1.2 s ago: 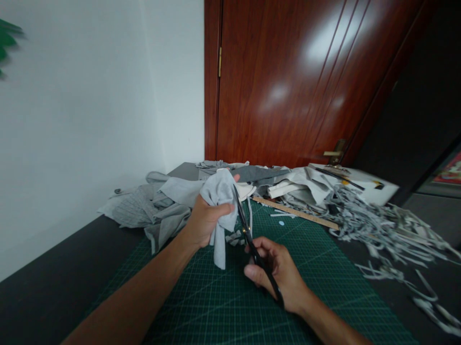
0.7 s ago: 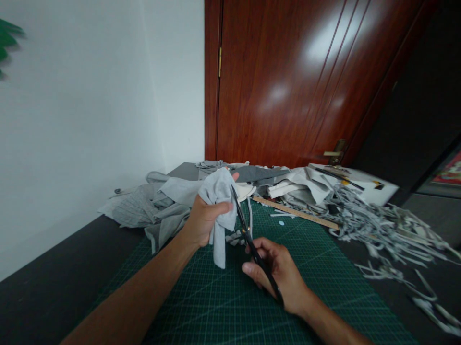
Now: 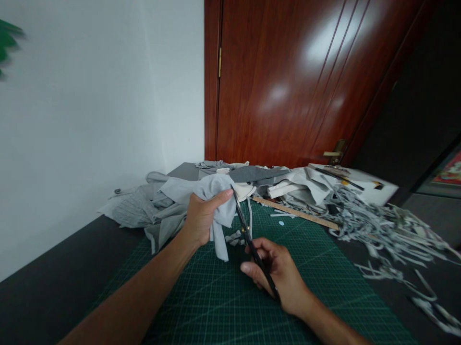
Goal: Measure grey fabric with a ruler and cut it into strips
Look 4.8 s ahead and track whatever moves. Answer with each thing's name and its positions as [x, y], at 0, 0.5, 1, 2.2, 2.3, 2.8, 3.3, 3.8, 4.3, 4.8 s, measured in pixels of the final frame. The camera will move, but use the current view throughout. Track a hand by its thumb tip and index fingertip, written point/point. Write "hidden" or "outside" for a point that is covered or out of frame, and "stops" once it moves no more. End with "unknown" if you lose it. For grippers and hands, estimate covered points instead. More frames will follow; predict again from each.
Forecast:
small light grey fabric piece: [220, 206] [220, 206] [219, 208] [221, 207] [221, 207] [216, 209] [217, 209] [218, 213] [215, 215] [214, 218]
left hand: [237, 192]/[229, 186] [232, 188]/[227, 187] [233, 194]/[226, 188] [237, 200]/[232, 188] [236, 200]/[230, 187] [231, 190]/[223, 185] [233, 193]/[223, 184] [236, 201]/[229, 180] [230, 197]/[222, 177] [231, 201]/[222, 179]

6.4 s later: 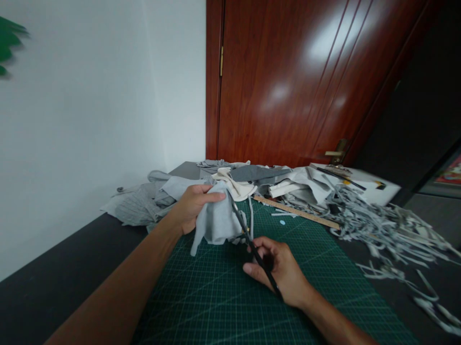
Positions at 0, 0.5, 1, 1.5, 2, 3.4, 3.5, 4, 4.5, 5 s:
left hand: [230, 198]/[227, 196] [231, 207]/[228, 205] [230, 205]/[229, 200] [220, 196]/[217, 192] [229, 191]/[226, 192] [234, 199]/[229, 195] [230, 196]/[226, 195] [230, 195]/[222, 191] [233, 197]/[226, 196] [234, 199]/[227, 196]

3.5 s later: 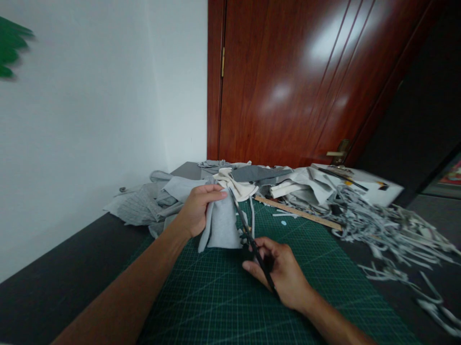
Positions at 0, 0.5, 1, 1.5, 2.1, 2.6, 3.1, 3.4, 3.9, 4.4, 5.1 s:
black scissors: [254, 245] [254, 246] [254, 247] [254, 246] [264, 229] [277, 239] [286, 237] [307, 242] [300, 241] stops
small light grey fabric piece: [221, 220] [223, 221] [223, 223] [224, 223] [217, 216] [214, 246] [214, 219] [201, 204] [217, 225] [206, 228] [181, 199]
bunch of grey fabric trimmings: [243, 234] [243, 234] [243, 234] [243, 234] [243, 234] [243, 234] [243, 234] [243, 234] [243, 234] [227, 224] [320, 215]
left hand: [232, 197]/[227, 195] [232, 195]/[224, 191] [235, 197]/[228, 196] [235, 199]/[228, 196] [221, 187]/[216, 186] [214, 251]/[222, 236] [206, 225]/[225, 201] [205, 200]/[212, 186] [221, 218]/[230, 201] [209, 217]/[209, 211] [180, 200]/[183, 191]
right hand: [242, 264]/[249, 260] [243, 266]/[250, 260] [241, 269]/[251, 260] [240, 265]/[250, 260] [252, 244]/[258, 236] [284, 261]/[281, 240] [298, 256]/[288, 238] [320, 261]/[308, 245] [289, 260]/[280, 230] [219, 258]/[218, 239] [328, 212]/[322, 211]

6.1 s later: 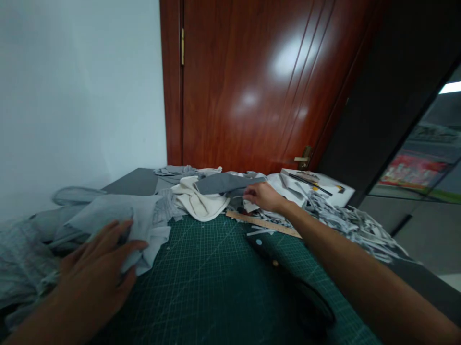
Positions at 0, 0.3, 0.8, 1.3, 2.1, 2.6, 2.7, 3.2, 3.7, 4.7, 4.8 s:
cream cloth: [200, 200] [194, 201] [233, 157] [296, 189] stops
hemmed grey fabric rectangle: hidden hidden [232, 201] [232, 201] [227, 189] [217, 180] [207, 199] [214, 242] [212, 265] [188, 312] outside
left hand: [129, 262]/[139, 247] [140, 280]/[154, 262] [142, 292]/[155, 267] [146, 285]/[157, 262] [134, 279]/[145, 259] [159, 256]/[160, 228] [185, 254]/[181, 217] [227, 274]/[216, 233] [234, 263]/[224, 236] outside outside
right hand: [243, 200]/[242, 194] [204, 220]/[201, 213] [257, 117]/[247, 120] [285, 145]/[291, 139] [223, 177]/[225, 174] [226, 157]/[231, 161] [217, 170]/[222, 176] [225, 195]/[227, 211] [208, 294]/[231, 268] [284, 283]/[288, 276] outside

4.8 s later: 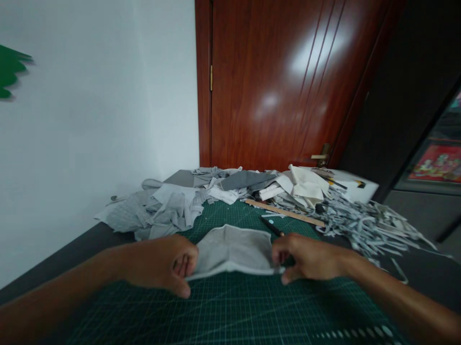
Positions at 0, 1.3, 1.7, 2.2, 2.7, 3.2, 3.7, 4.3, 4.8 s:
left hand: [189, 290]/[187, 280] [245, 294]/[248, 248] [245, 298]/[239, 241] [235, 278]/[250, 251] [243, 269]/[250, 243] [242, 291]/[244, 242] [227, 273]/[238, 244] [216, 275]/[233, 248] [222, 303]/[232, 247]
right hand: [283, 274]/[279, 263] [216, 258]/[218, 242] [238, 275]/[235, 247] [243, 280]/[249, 243] [251, 289]/[243, 253] [256, 299]/[241, 245] [259, 301]/[242, 248] [264, 309]/[248, 247] [267, 317]/[250, 243]

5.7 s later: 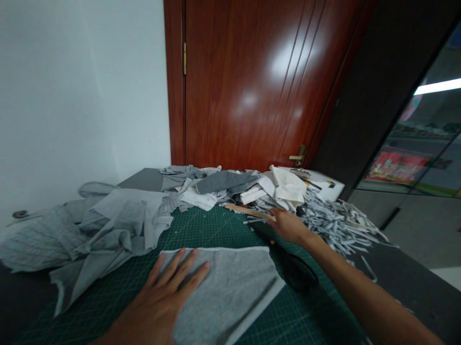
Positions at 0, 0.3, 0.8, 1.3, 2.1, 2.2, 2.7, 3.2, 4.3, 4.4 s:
wooden ruler: [261, 215] [260, 216] [257, 202] [231, 286] [228, 289] [228, 289] [215, 296] [212, 294] stops
left hand: outside/[210, 270] outside/[210, 269] [201, 308]/[219, 290] [207, 285]/[224, 263] [216, 288]/[227, 259] [215, 289]/[228, 260] [222, 293]/[231, 258] [221, 292]/[224, 253] [213, 279]/[222, 253] [210, 274]/[221, 251]
right hand: [267, 222]/[267, 217] [270, 225]/[269, 217] [257, 206]/[256, 216] [223, 270]/[228, 287] [228, 297]/[219, 253] [226, 298]/[222, 256] [223, 319]/[220, 296] [223, 313]/[220, 257] [215, 314]/[218, 261] [214, 290]/[221, 262]

